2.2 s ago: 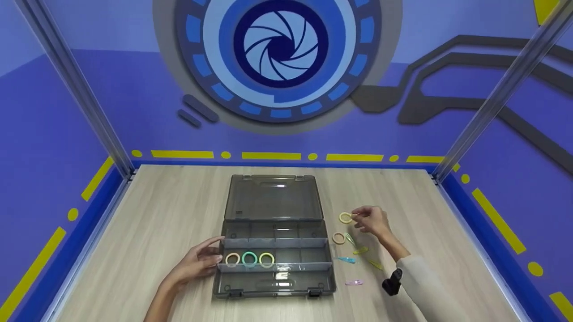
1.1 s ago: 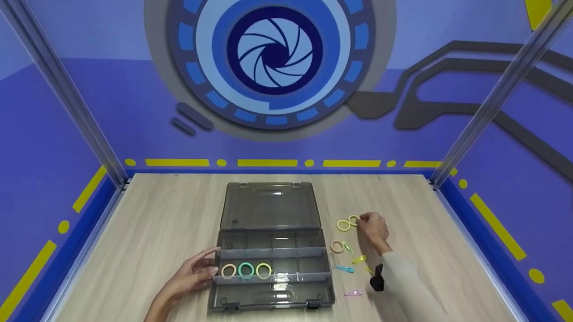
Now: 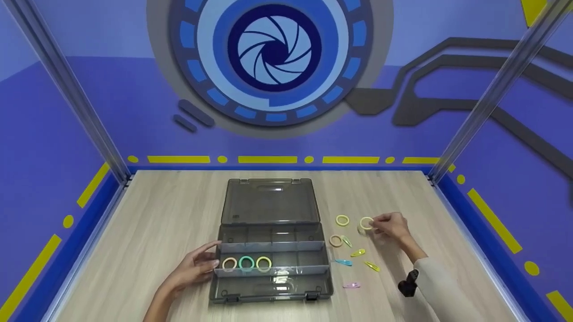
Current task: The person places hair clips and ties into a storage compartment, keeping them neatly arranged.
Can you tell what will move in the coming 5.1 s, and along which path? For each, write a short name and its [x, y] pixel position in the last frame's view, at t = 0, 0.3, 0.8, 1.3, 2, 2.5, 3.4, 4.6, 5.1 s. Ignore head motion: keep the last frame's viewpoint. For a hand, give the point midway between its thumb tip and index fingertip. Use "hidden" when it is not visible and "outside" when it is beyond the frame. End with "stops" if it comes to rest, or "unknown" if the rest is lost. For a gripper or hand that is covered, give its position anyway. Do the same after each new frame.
pale yellow hair tie: [366, 223] [364, 224] [353, 224] [339, 231] [317, 245] [303, 254] [290, 261] [283, 264] [283, 263]
right hand: [374, 227] [371, 224] [359, 224] [346, 230] [323, 245] [308, 252] [296, 259] [294, 260] [315, 241]

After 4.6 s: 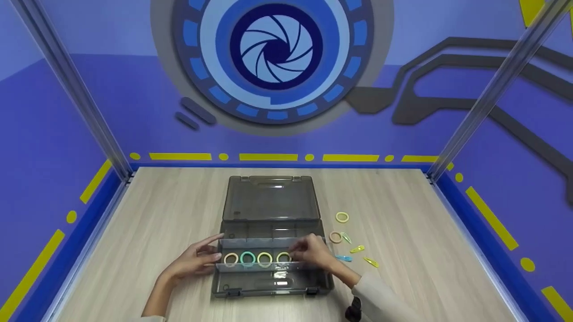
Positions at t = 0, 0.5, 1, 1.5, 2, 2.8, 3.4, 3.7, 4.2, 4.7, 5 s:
yellow hair tie: [342, 216] [342, 216] [342, 216] [342, 216] [342, 216] [346, 218] [349, 214] [343, 216] [328, 226] [317, 240] [315, 246]
right hand: [295, 255] [316, 237] [344, 220] [356, 219] [350, 216] [353, 219] [356, 214] [349, 216] [333, 226] [323, 239] [319, 245]

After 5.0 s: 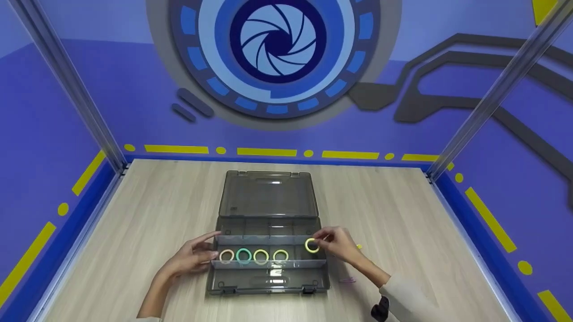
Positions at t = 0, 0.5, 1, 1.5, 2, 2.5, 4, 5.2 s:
yellow hair tie: [312, 245] [305, 251] [296, 255] stops
peach hair tie: [333, 235] [333, 235] [333, 235] [333, 235] [333, 235] [334, 235] [341, 236] [314, 246]
right hand: [317, 244] [310, 248] [302, 251] [306, 252] [312, 238] [337, 231] [345, 235] [319, 244]

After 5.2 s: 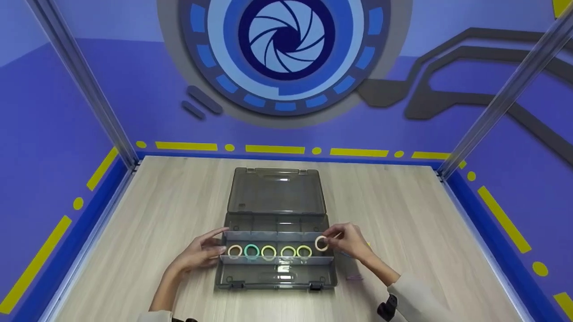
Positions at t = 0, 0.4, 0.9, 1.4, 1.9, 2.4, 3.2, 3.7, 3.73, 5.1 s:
right hand: [326, 241] [323, 245] [323, 249] [321, 248] [340, 234] [359, 230] [359, 234] [364, 238] [364, 238] [357, 228]

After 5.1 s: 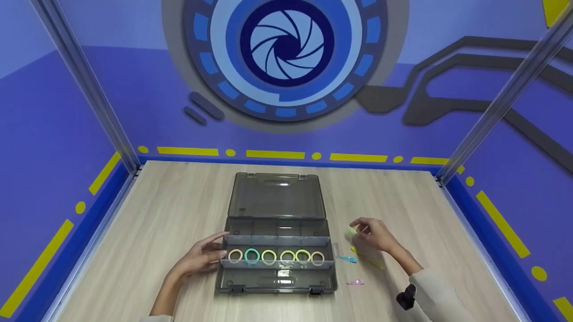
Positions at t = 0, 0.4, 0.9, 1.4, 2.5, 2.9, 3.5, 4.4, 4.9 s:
light green hair clip: [353, 230] [342, 222] [325, 225] [309, 225] [272, 226] [258, 227] [247, 231] [243, 235] [242, 236]
right hand: [357, 233] [346, 220] [328, 226] [312, 227] [276, 228] [265, 229] [254, 234] stops

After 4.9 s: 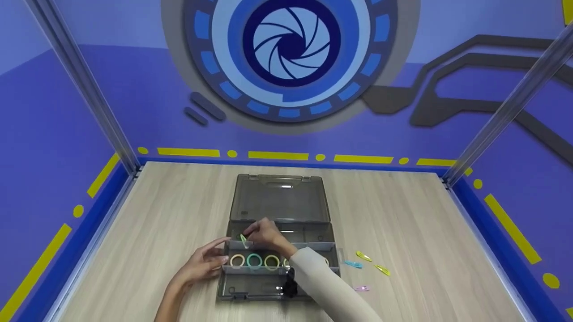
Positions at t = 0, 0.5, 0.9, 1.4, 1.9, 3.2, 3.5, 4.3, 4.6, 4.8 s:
right hand: [252, 241] [255, 232] [267, 231] [284, 227] [301, 226] [370, 243] [374, 251] [381, 269] stops

